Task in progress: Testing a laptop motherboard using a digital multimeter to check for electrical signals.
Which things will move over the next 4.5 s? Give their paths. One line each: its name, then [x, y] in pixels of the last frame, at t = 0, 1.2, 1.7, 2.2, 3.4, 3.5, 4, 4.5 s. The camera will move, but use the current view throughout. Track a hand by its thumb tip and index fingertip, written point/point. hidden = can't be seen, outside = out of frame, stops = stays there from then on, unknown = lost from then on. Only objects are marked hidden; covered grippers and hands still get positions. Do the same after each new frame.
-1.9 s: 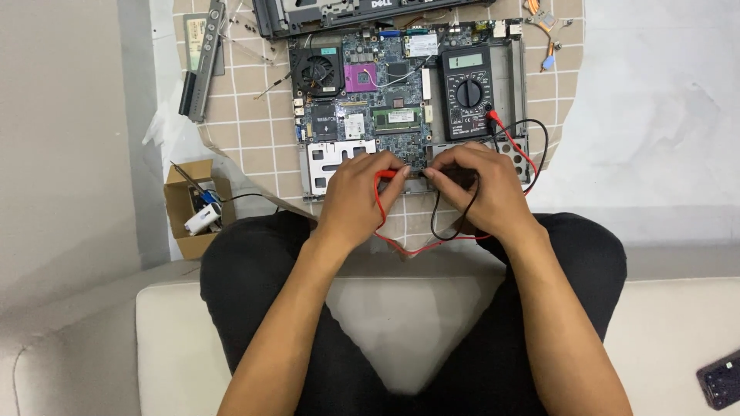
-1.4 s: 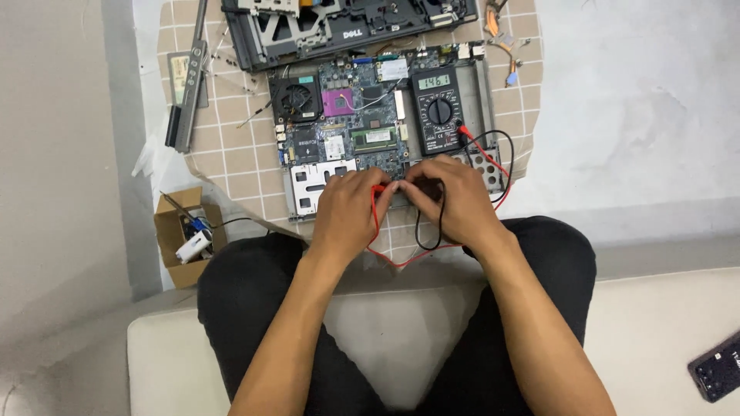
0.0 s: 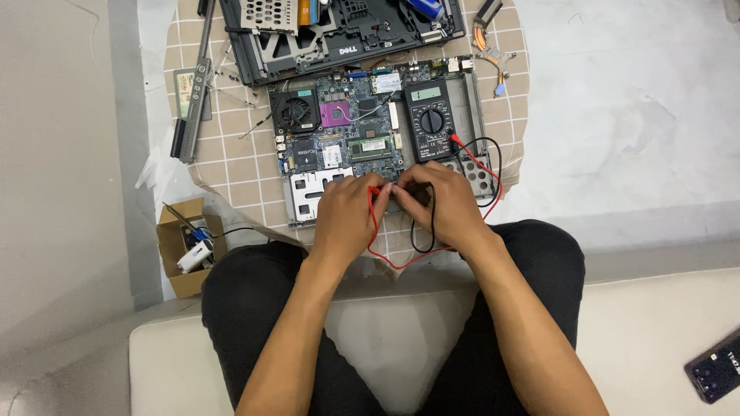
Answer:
red test probe with lead: [375, 191] [372, 192] [372, 193] [335, 163] [327, 147] stops
black test probe with lead: [412, 188] [412, 187] [413, 188] [417, 159] [412, 138] stops
left hand: [389, 188]/[385, 192] [388, 191]/[387, 193] [388, 193]/[384, 193] [355, 156]/[355, 160] [342, 142]/[344, 155] stops
right hand: [396, 191]/[397, 189] [395, 190]/[399, 189] [394, 191]/[398, 190] [396, 162]/[398, 157] [392, 142]/[397, 144] stops

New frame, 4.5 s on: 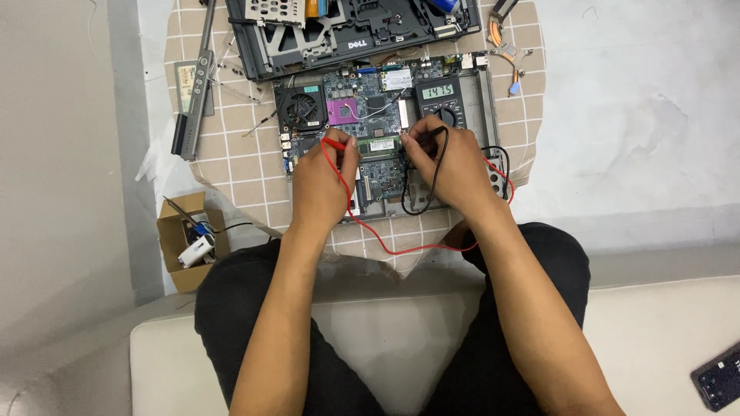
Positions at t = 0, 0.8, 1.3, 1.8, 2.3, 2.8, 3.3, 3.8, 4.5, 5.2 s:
red test probe with lead: [335, 144] [336, 145] [346, 177] [359, 194] [357, 195] [358, 194] [358, 194] [359, 194] [360, 194] [336, 169]
black test probe with lead: [424, 136] [425, 136] [425, 162] [422, 171] [421, 172] [422, 171] [422, 172] [422, 172] [423, 172] [421, 164]
left hand: [351, 141]/[352, 154] [352, 143]/[353, 154] [358, 170]/[362, 168] [363, 180]/[365, 181] [364, 179]/[366, 182] [365, 177]/[367, 178] [365, 179]/[369, 177] [365, 179]/[369, 177] [365, 178]/[368, 179] [364, 158]/[356, 155]
right hand: [405, 141]/[408, 144] [404, 141]/[409, 144] [408, 166]/[414, 157] [408, 168]/[418, 167] [407, 169]/[417, 168] [407, 168]/[417, 167] [406, 170]/[416, 169] [407, 171]/[417, 169] [406, 170]/[416, 169] [402, 163]/[416, 159]

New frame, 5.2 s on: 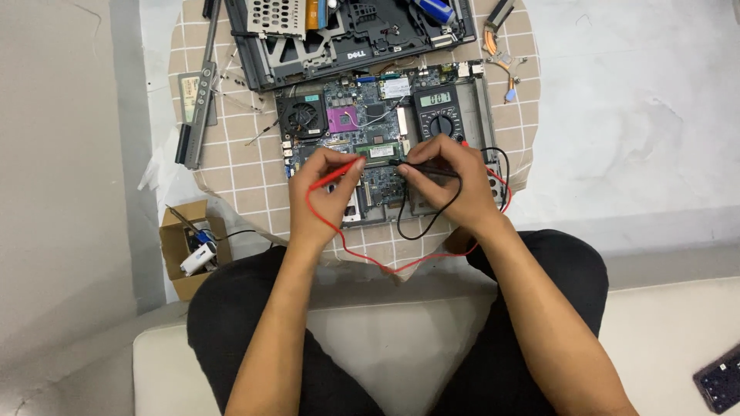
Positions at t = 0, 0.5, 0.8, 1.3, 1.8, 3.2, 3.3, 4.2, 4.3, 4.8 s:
black digital multimeter: [439, 120] [439, 120] [439, 120] [439, 120] [442, 123] [399, 174] [345, 169] outside hidden [342, 196]
red test probe with lead: [335, 174] [335, 170] [332, 169] [379, 181] [348, 169] hidden hidden [431, 340] [477, 331] [492, 260]
black test probe with lead: [419, 169] [403, 169] [408, 168] [400, 167] [365, 175] hidden hidden [538, 306] [535, 300] [526, 276]
left hand: [363, 163]/[356, 160] [369, 155]/[361, 155] [362, 153]/[357, 153] [378, 184]/[377, 136] [361, 165]/[357, 139] [397, 174]/[406, 166] [350, 174]/[368, 160] unknown
right hand: [400, 168]/[413, 163] [388, 163]/[399, 168] [393, 160]/[400, 167] [398, 157]/[387, 153] [423, 149]/[465, 100] [442, 255]/[423, 225] [456, 263]/[429, 251] [598, 317]/[569, 325] [602, 306]/[595, 319] [613, 152]/[597, 157]

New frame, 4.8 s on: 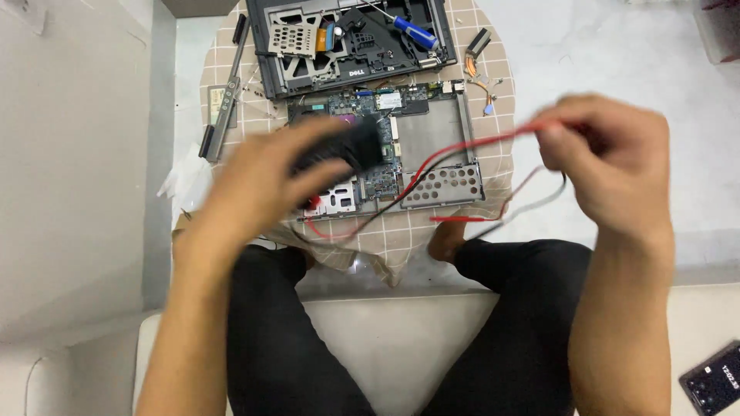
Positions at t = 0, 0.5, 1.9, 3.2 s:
black digital multimeter: [335, 154] [374, 68] [467, 159] [470, 14]
red test probe with lead: [458, 220] [436, 224] [455, 176] [472, 24]
black test probe with lead: [486, 231] [455, 224] hidden hidden
left hand: [344, 169]/[349, 121] [359, 70]/[347, 64] [448, 162]/[453, 132] [399, 119]/[402, 103]
right hand: [542, 124]/[533, 130] [444, 146]/[426, 152] [462, 132]/[453, 111] [477, 11]/[483, 11]

